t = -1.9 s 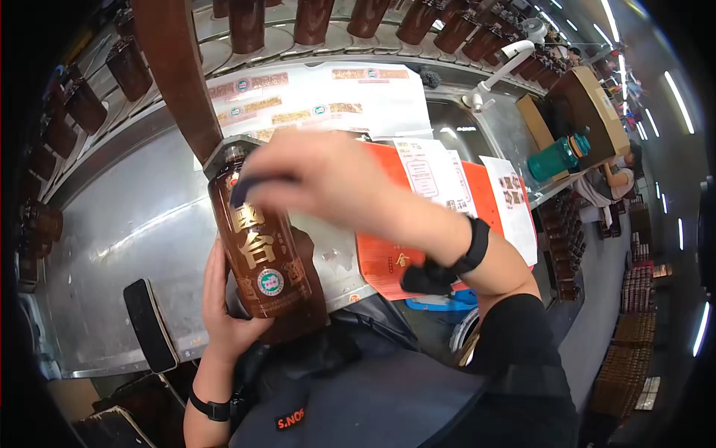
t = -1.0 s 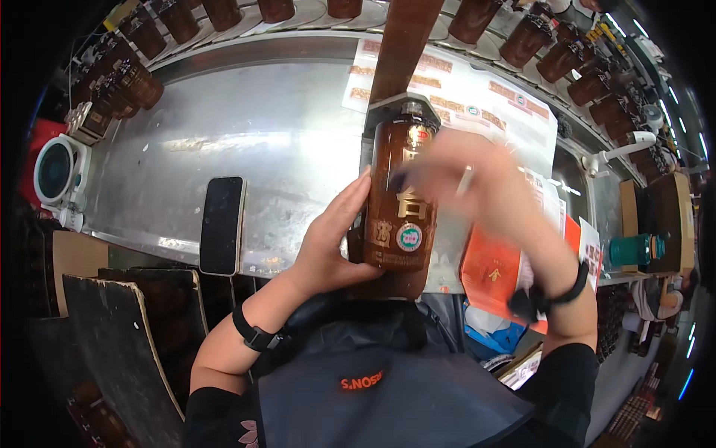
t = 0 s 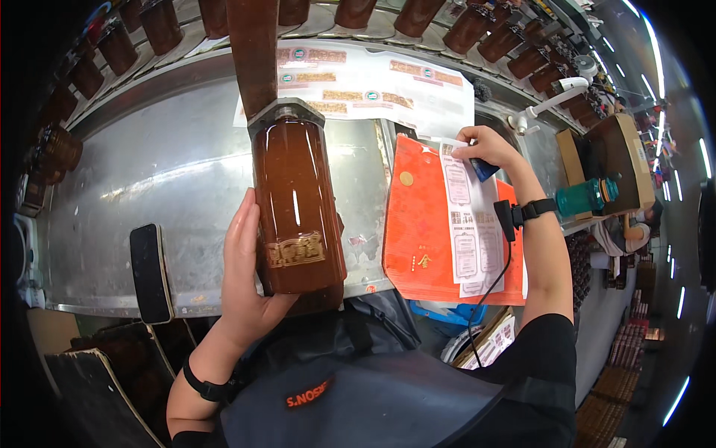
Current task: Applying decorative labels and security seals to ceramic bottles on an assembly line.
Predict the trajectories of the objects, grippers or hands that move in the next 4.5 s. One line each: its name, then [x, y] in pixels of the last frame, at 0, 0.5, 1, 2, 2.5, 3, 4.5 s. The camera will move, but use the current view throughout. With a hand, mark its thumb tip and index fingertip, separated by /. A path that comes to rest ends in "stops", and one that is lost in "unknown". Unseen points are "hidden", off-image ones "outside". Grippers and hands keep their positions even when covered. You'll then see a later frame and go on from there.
blue squeegee card: [483, 168] [496, 170] [512, 172] [533, 157] [477, 167] [503, 184] [505, 219]
clear decal with gold text: [488, 244] [488, 244] [488, 244] [488, 244] [488, 244] [488, 244] [481, 222]
clear decal with pink print: [455, 176] [455, 168] [472, 164] [489, 139] [450, 161] stops
right hand: [455, 156]/[455, 150] [461, 145]/[460, 141] [490, 142]/[485, 139] [512, 122]/[507, 117] [457, 144]/[463, 141] [487, 155]/[494, 157] [484, 197]/[493, 187]

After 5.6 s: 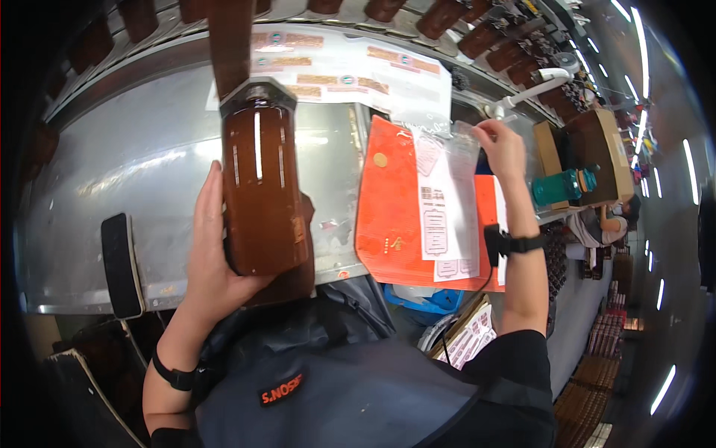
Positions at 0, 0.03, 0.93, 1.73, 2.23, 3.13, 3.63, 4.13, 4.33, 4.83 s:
brown ceramic bottle: [263, 185] [262, 187] [252, 187] [278, 180] [272, 183] [276, 184] [279, 181] [266, 189] stops
blue squeegee card: [483, 164] [484, 164] [376, 273] [342, 166] [334, 172] [329, 171] [346, 179] [483, 154] [481, 153] [482, 168]
clear decal with gold text: [464, 162] [465, 155] [149, 282] [269, 171] [256, 182] [250, 186] [268, 173] [460, 130] [470, 131] [427, 111]
left hand: [277, 259]/[221, 170] [277, 259]/[220, 171] [301, 309]/[256, 169] [305, 213]/[231, 131] [266, 179]/[237, 135] [269, 152]/[262, 123] [284, 161]/[272, 119] [243, 198]/[221, 149] [248, 195]/[225, 147] [228, 176]/[219, 117]
right hand: [474, 133]/[479, 132] [477, 128]/[483, 126] [309, 183]/[307, 177] [304, 110]/[308, 111] [298, 111]/[303, 113] [294, 113]/[299, 115] [311, 120]/[317, 118] [473, 131]/[477, 137] [475, 131]/[482, 134] [469, 118]/[474, 117]

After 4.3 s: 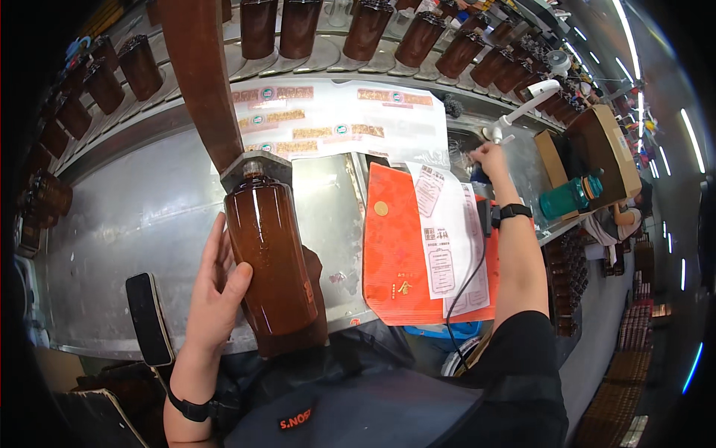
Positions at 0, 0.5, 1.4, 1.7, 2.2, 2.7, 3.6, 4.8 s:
brown ceramic bottle: [270, 252] [264, 261] [265, 253] [247, 261] [242, 262] [267, 250] stops
blue squeegee card: [479, 175] [462, 211] [307, 264] [304, 249] [316, 247] [320, 238] [329, 231] [335, 285]
clear decal with gold text: [463, 157] [412, 174] [278, 243] [265, 249] [275, 254] [286, 243] [283, 242] [280, 246]
left hand: [250, 263]/[226, 216] [228, 252]/[213, 200] [231, 247]/[231, 207] [287, 310]/[281, 275] [269, 282]/[222, 221] [296, 285]/[234, 209] [245, 190]/[250, 176] [262, 219]/[263, 192]
right hand: [469, 154]/[477, 155] [442, 164]/[446, 161] [277, 218]/[283, 214] [274, 214]/[279, 206] [277, 200]/[282, 195] [276, 191]/[286, 187] [291, 180]/[294, 170] [284, 247]/[300, 187]

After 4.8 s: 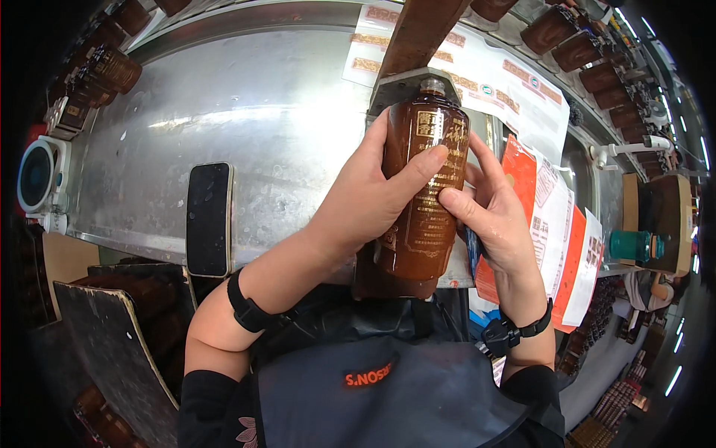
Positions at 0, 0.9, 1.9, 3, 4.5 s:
blue squeegee card: [472, 246] [484, 198] [478, 194] [483, 193] [462, 193]
left hand: [440, 150]/[427, 121] [433, 116]/[436, 116] [448, 153]/[425, 114] [439, 136]/[433, 110] [424, 149]/[419, 124]
right hand: [443, 189]/[461, 132] [462, 128]/[448, 118] [452, 128]/[439, 120] [462, 123]/[441, 126] [447, 128]/[423, 115]

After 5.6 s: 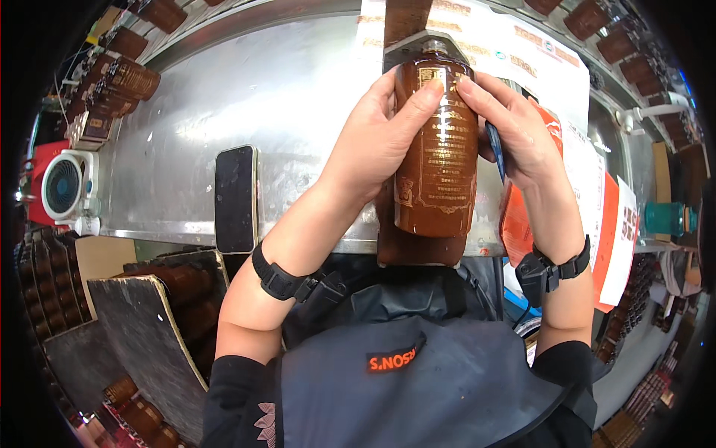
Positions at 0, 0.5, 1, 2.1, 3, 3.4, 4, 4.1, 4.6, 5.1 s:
blue squeegee card: [494, 149] [501, 155] [504, 157] [514, 202] [507, 222] [513, 180] [507, 181] [505, 175] [469, 123] [452, 49]
left hand: [438, 87]/[440, 77] [441, 92]/[436, 76] [427, 81]/[438, 78] [434, 133]/[433, 110] [439, 178]/[429, 116] [418, 120]/[416, 100] [421, 113]/[420, 97] [422, 107]/[427, 98] [398, 133]/[396, 98] [428, 245]/[396, 111]
right hand: [460, 85]/[446, 85] [465, 90]/[449, 83] [469, 95]/[454, 84] [484, 138]/[464, 118] [470, 179]/[459, 127] [485, 116]/[469, 101] [472, 122]/[460, 98] [479, 118]/[463, 99] [487, 117]/[476, 90] [456, 58]/[447, 36]

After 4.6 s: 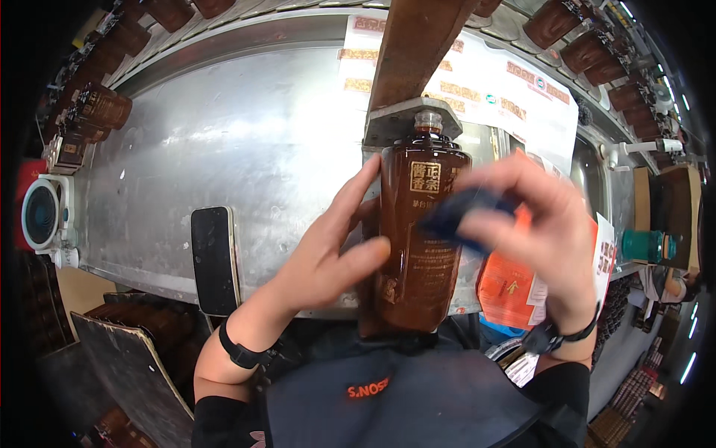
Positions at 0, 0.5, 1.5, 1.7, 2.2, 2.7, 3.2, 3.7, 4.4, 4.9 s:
brown ceramic bottle: [420, 233] [425, 226] [434, 222] [424, 226] [429, 227] [425, 222] [425, 226] [425, 224] [430, 224] [434, 225]
blue squeegee card: [461, 218] [456, 136] [437, 314] [467, 258] [402, 348] [515, 214] [437, 346] [503, 152] [510, 87] [547, 122]
clear decal with gold text: [430, 241] [438, 231] [448, 222] [440, 221] [446, 227] [437, 221] [436, 224] [441, 226] stops
left hand: [386, 227]/[382, 163] [408, 312]/[384, 193] [408, 292]/[388, 189] [406, 290]/[391, 193] [406, 288]/[398, 198] [399, 286]/[391, 197] [403, 293]/[388, 189] [407, 294]/[392, 196] [410, 302]/[396, 201] [406, 313]/[391, 187]
right hand: [481, 213]/[473, 179] [459, 148]/[452, 117] [464, 333]/[442, 325] [500, 276]/[481, 255] [430, 376]/[397, 370] [519, 217]/[521, 195] [457, 347]/[446, 344] [494, 152]/[498, 122] [503, 95]/[505, 65] [547, 133]/[548, 109]

